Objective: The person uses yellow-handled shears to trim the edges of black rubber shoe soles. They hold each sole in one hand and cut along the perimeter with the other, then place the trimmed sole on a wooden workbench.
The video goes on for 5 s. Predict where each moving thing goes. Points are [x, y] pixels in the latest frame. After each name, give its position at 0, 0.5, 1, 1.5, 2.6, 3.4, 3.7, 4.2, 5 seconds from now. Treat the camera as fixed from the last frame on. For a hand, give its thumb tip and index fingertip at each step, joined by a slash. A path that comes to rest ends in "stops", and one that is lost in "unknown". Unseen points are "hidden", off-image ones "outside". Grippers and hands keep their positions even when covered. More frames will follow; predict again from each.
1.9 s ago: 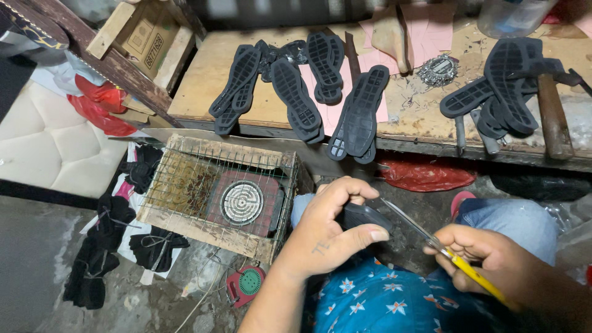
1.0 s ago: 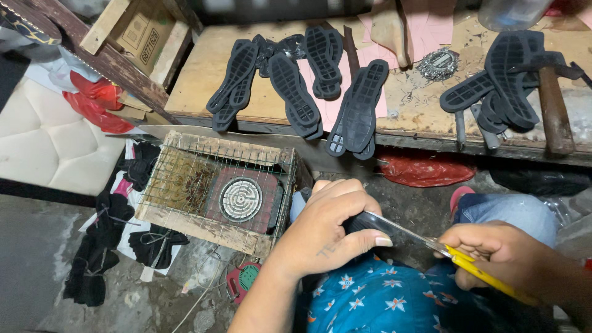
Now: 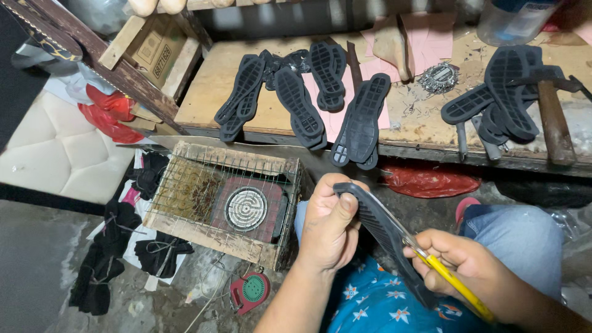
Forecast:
yellow-handled shears: [424, 255] [426, 256] [426, 255] [427, 246] [418, 258] [423, 253] [423, 252] [425, 238] [416, 262]
black rubber shoe sole: [388, 237] [390, 238] [390, 241] [374, 227] [386, 235] [387, 236] [387, 236] [386, 226] [376, 224]
left hand: [347, 198]/[349, 187] [348, 200]/[349, 187] [353, 202]/[355, 192] [322, 174]/[329, 170] [373, 220]/[377, 193] [377, 227]/[382, 198] [378, 228]/[379, 200] [366, 213]/[365, 177] [367, 217]/[362, 188]
right hand: [421, 281]/[407, 252] [429, 263]/[415, 258] [427, 283]/[414, 255] [421, 290]/[415, 246] [414, 282]/[401, 254] [427, 278]/[408, 256] [429, 271]/[413, 256] [435, 262]/[410, 250] [413, 281]/[399, 265]

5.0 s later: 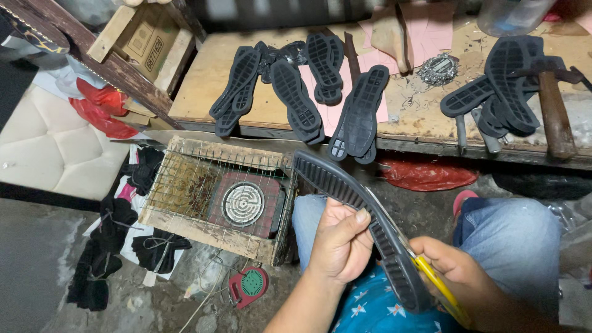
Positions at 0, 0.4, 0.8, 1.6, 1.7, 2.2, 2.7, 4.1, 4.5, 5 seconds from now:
yellow-handled shears: [414, 257] [426, 238] [430, 243] [414, 253] [415, 252] [437, 217] [433, 226] [432, 229] [441, 224] [439, 233]
black rubber shoe sole: [375, 220] [364, 208] [363, 198] [349, 197] [348, 193] [343, 178] [303, 176] [314, 175] [309, 181] [299, 178]
left hand: [365, 213]/[360, 184] [355, 202]/[347, 171] [363, 211]/[361, 182] [360, 207]/[355, 189] [359, 208]/[354, 188] [369, 215]/[360, 177] [346, 200]/[324, 160] [351, 205]/[334, 174] [347, 206]/[331, 186] [337, 200]/[319, 178]
right hand: [412, 276]/[398, 260] [432, 260]/[411, 254] [416, 277]/[412, 240] [418, 265]/[411, 261] [419, 269]/[409, 256] [412, 254]/[416, 215] [432, 273]/[440, 213] [442, 268]/[442, 228] [444, 265]/[446, 209] [439, 277]/[457, 226]

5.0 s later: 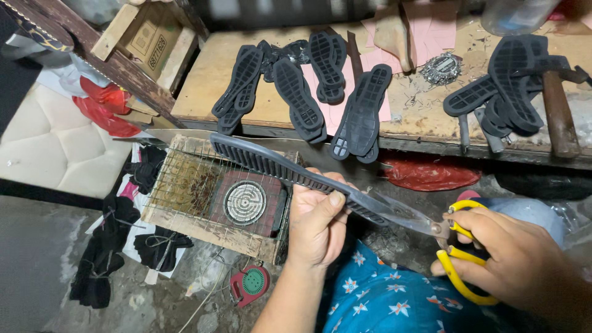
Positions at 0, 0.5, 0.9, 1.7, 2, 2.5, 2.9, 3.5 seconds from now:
yellow-handled shears: [441, 232] [445, 231] [433, 229] [434, 248] [437, 231] [461, 197] [449, 189] [425, 214]
black rubber shoe sole: [302, 177] [305, 175] [327, 185] [346, 186] [347, 183] [381, 188] [393, 202] [360, 206]
left hand: [339, 198]/[321, 177] [341, 197]/[324, 177] [361, 214]/[346, 187] [370, 214]/[365, 193] [374, 209]/[368, 191] [394, 207]/[394, 227] [393, 217]/[383, 184] [349, 195]/[361, 177]
right hand: [441, 276]/[459, 225] [452, 277]/[457, 230] [449, 259]/[443, 222] [437, 271]/[425, 253] [437, 254]/[429, 237] [431, 220]/[439, 198] [431, 217]/[430, 192] [423, 244]/[437, 204]

